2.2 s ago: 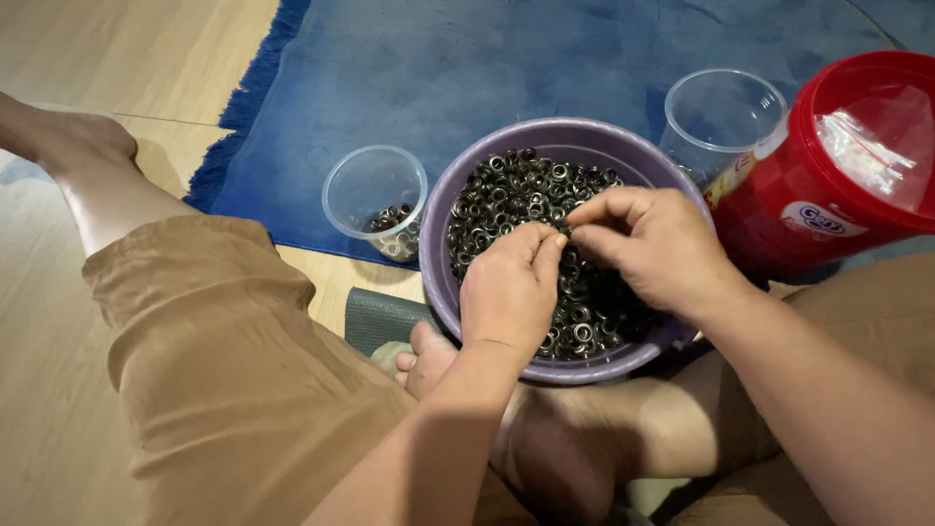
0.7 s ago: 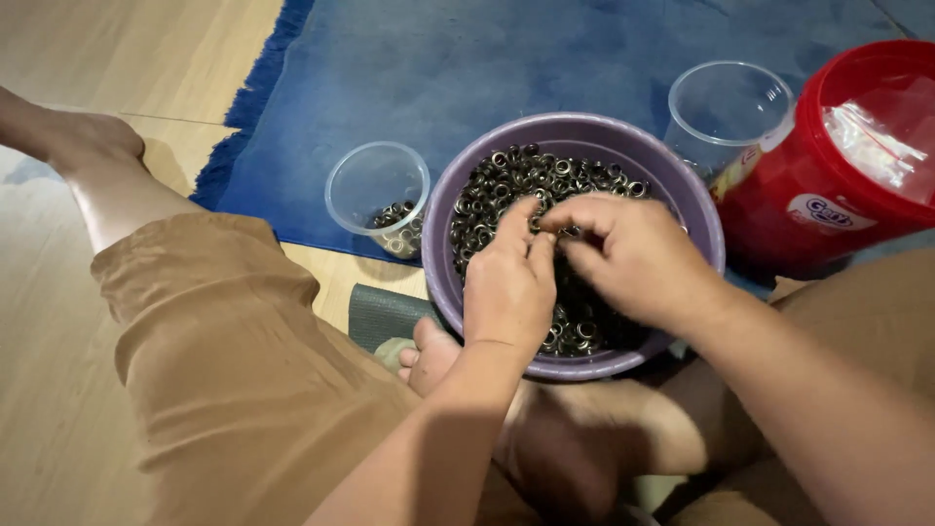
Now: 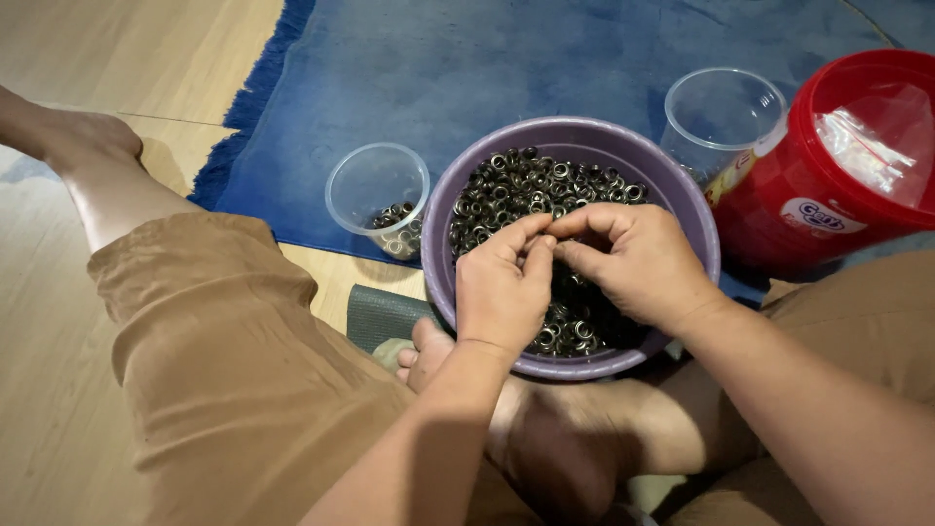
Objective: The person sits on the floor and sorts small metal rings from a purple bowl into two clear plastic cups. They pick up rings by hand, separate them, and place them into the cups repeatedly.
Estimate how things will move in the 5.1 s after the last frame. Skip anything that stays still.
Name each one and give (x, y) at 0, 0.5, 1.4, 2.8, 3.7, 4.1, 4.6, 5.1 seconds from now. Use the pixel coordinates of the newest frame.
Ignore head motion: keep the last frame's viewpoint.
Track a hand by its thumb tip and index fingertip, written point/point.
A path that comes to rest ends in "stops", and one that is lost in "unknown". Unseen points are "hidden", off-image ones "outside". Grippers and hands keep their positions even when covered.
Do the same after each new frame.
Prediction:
small dark metal ring: hidden hidden hidden (583, 199) (675, 128) hidden hidden hidden
left hand: (542, 241)/(550, 218) (547, 243)/(548, 226) (416, 211)/(387, 189) (544, 222)/(536, 206) (554, 235)/(557, 224) (556, 248)/(560, 239) (571, 276)/(562, 255) (554, 275)/(562, 271)
right hand: (554, 246)/(539, 228) (564, 236)/(555, 227) (556, 245)/(556, 247) (586, 199)/(582, 194) (678, 129)/(686, 123) (750, 116)/(764, 86) (581, 265)/(573, 235) (571, 268)/(569, 266)

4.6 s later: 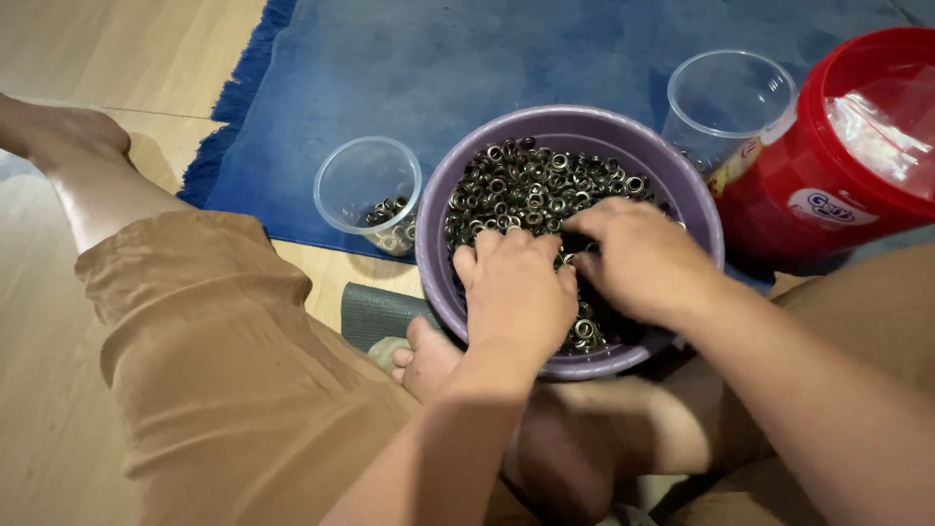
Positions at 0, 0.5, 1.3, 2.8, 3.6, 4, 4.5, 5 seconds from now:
small dark metal ring: hidden hidden (557, 236) (554, 202) (546, 222) hidden hidden hidden
left hand: (567, 271)/(558, 249) (550, 271)/(559, 266) (550, 256)/(549, 251) (492, 197)/(501, 203) (532, 239)/(540, 222) (427, 182)/(414, 176) (493, 213)/(485, 193) (562, 231)/(552, 213)
right hand: (578, 260)/(570, 229) (568, 263)/(565, 261) (566, 237)/(550, 227) (561, 211)/(552, 191) (552, 220)/(560, 210) (528, 318)/(494, 275) (559, 259)/(555, 240) (571, 214)/(549, 203)

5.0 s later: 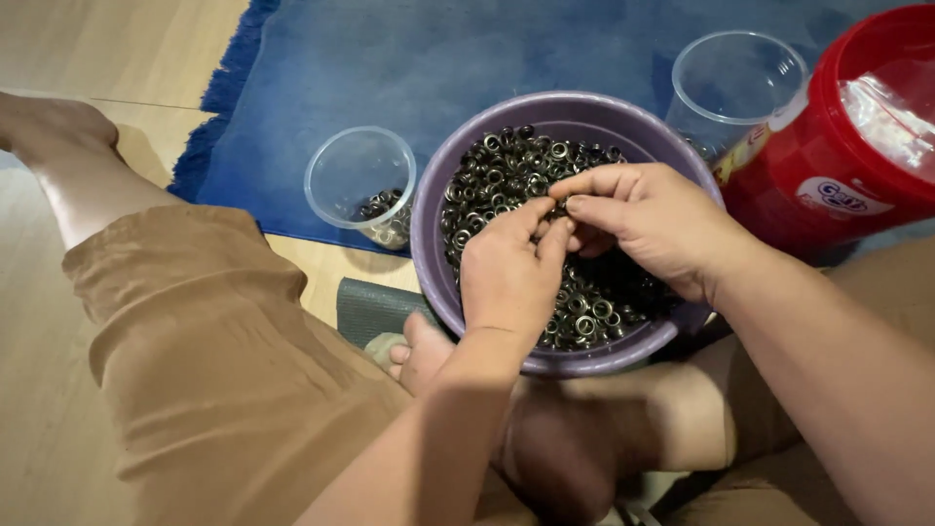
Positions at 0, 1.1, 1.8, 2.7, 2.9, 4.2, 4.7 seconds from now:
small dark metal ring: (560, 207) (549, 218) (553, 224) (508, 196) (375, 154) hidden hidden
left hand: (563, 223)/(553, 205) (545, 229)/(543, 221) (554, 233)/(552, 224) (512, 202)/(508, 196) (380, 163)/(373, 160) (373, 186)/(350, 183) (551, 221)/(553, 200)
right hand: (573, 206)/(550, 194) (562, 219)/(555, 216) (563, 218)/(557, 222) (573, 220)/(562, 211) (569, 219)/(558, 207) (520, 299)/(516, 271) (560, 208)/(560, 200)

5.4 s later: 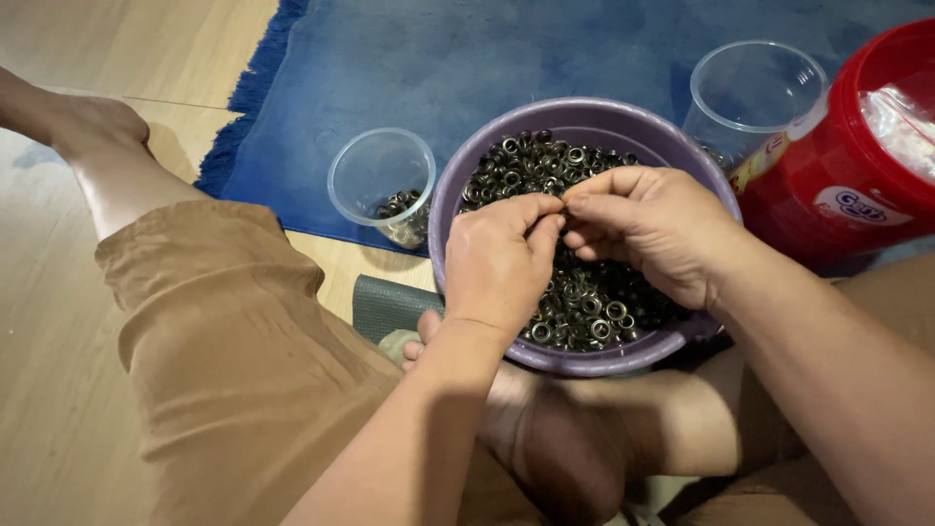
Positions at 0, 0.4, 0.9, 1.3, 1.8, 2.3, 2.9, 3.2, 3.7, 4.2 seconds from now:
small dark metal ring: (564, 210) (567, 212) (561, 213) (549, 209) (427, 167) hidden hidden hidden hidden hidden
small dark metal ring: hidden hidden hidden hidden hidden hidden (572, 194) (562, 175) (570, 170) hidden
left hand: (562, 217)/(566, 207) (556, 227)/(558, 208) (557, 226)/(556, 215) (538, 223)/(540, 213) (422, 175)/(421, 166) (383, 193)/(373, 183) (569, 205)/(569, 184) (554, 190)/(556, 166) (560, 178)/(558, 155) (409, 194)/(397, 174)
right hand: (566, 203)/(564, 202) (573, 214)/(571, 202) (571, 222)/(557, 195) (564, 222)/(550, 182) (535, 287)/(520, 256) (530, 289)/(511, 260) (584, 198)/(572, 187) (576, 191)/(569, 174) (579, 178)/(576, 172) (596, 167)/(592, 171)

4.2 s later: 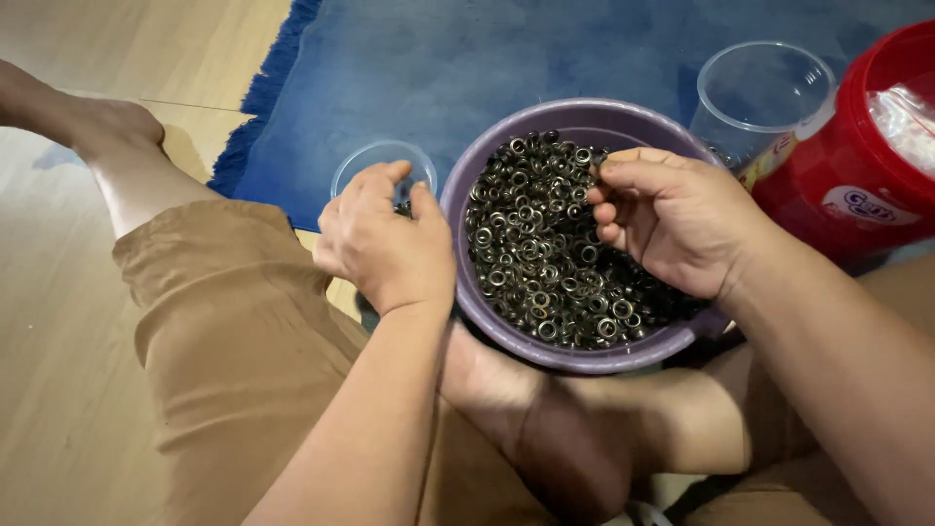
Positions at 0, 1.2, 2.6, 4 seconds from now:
small dark metal ring: (595, 171) (571, 191) hidden hidden
left hand: (419, 193)/(407, 174) (557, 209)/(562, 189) (565, 237)/(563, 222) (552, 220)/(549, 202)
right hand: (604, 166)/(599, 171) (586, 201)/(587, 184) (580, 238)/(568, 217) (579, 222)/(564, 209)

